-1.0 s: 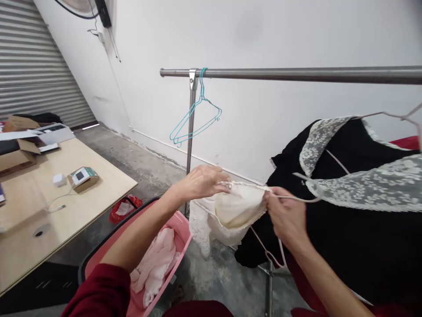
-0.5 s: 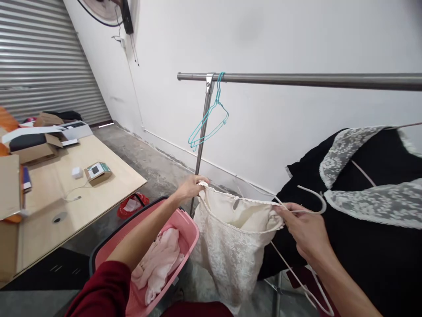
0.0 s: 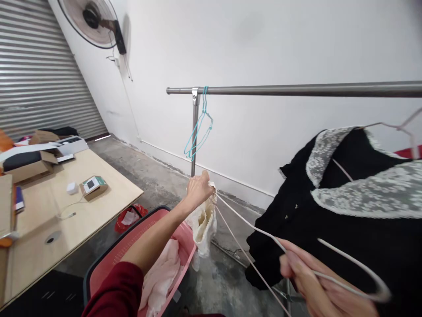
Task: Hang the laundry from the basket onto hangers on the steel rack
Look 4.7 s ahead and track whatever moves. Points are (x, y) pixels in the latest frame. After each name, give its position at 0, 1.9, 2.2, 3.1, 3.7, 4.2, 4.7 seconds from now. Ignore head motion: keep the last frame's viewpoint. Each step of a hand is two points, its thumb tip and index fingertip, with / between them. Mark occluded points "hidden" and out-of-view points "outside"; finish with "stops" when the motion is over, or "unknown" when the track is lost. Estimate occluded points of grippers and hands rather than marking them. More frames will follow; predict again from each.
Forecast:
cream lace top: (204, 225) (222, 238) (216, 234) (229, 243) (225, 244) (245, 245) (248, 249)
pale pink wire hanger: (270, 255) (217, 195) (213, 199) (201, 197) (221, 201) (263, 197) (266, 197)
left hand: (209, 187)/(209, 180) (182, 189)/(177, 196) (187, 191)/(183, 199) (180, 186)/(179, 195) (203, 189)/(198, 199) (191, 193)/(194, 183) (198, 190)/(197, 189)
right hand: (291, 263)/(278, 247) (270, 205)/(265, 209) (266, 212)/(260, 210) (271, 226)/(265, 223) (267, 219)/(259, 213) (314, 220)/(311, 218) (315, 216)/(309, 217)

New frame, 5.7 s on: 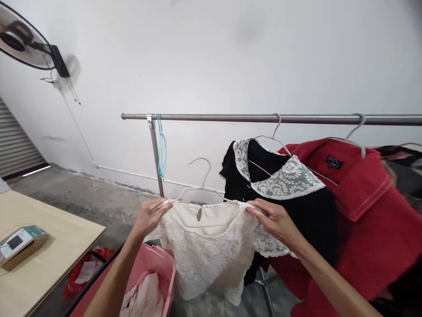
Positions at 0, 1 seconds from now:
left hand: (172, 204)/(167, 214) (171, 208)/(176, 209)

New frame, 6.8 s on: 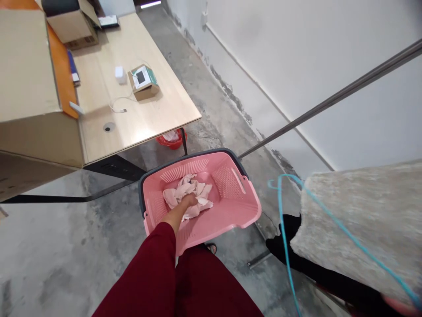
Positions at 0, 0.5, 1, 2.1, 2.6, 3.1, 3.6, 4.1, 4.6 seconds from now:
white ruffled top: hidden (377, 217) hidden hidden hidden outside (418, 253) hidden hidden

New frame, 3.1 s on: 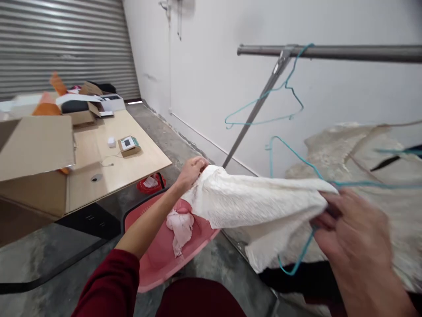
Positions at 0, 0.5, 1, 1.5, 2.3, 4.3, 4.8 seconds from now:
white ruffled top: (257, 207) (247, 200) (245, 210) (286, 194) (288, 231) (296, 249) outside
turquoise wire hanger: (299, 198) (282, 193) (294, 231) (302, 242) (333, 193) outside outside
left hand: (206, 162)/(207, 167) (250, 245)/(242, 225) (253, 172)/(254, 180) (278, 163)/(298, 167) (249, 195)/(251, 194) (319, 218)/(316, 217) outside

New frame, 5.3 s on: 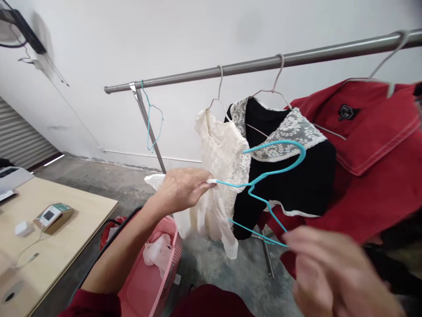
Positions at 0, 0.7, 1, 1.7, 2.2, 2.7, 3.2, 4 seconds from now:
white ruffled top: (204, 216) (197, 234) (192, 224) (209, 227) (199, 228) (197, 229) (198, 219) (193, 232)
turquoise wire hanger: (247, 203) (239, 213) (209, 196) (202, 207) (181, 198) (169, 196) (156, 189) (160, 198)
left hand: (213, 182)/(208, 185) (200, 193)/(199, 198) (178, 188)/(178, 195) (178, 204)/(183, 203) (164, 198)/(169, 197) (154, 196)/(159, 194) (143, 191)/(146, 187) (146, 193)/(150, 191)
right hand: (271, 243)/(266, 232) (206, 221)/(203, 218) (227, 229)/(222, 224) (244, 213)/(242, 211) (232, 215)/(224, 214) (235, 214)/(227, 221) (238, 222)/(237, 221) (231, 230)/(227, 235)

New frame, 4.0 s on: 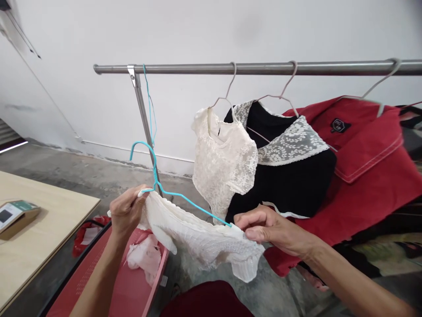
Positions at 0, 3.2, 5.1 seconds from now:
white ruffled top: (201, 238) (201, 234) (208, 224)
turquoise wire hanger: (164, 199) (205, 195) (212, 192)
left hand: (145, 193)/(149, 190) (168, 212)/(169, 213) (174, 202)/(173, 189)
right hand: (246, 235)/(237, 241) (233, 217)/(226, 205) (243, 208)/(237, 199)

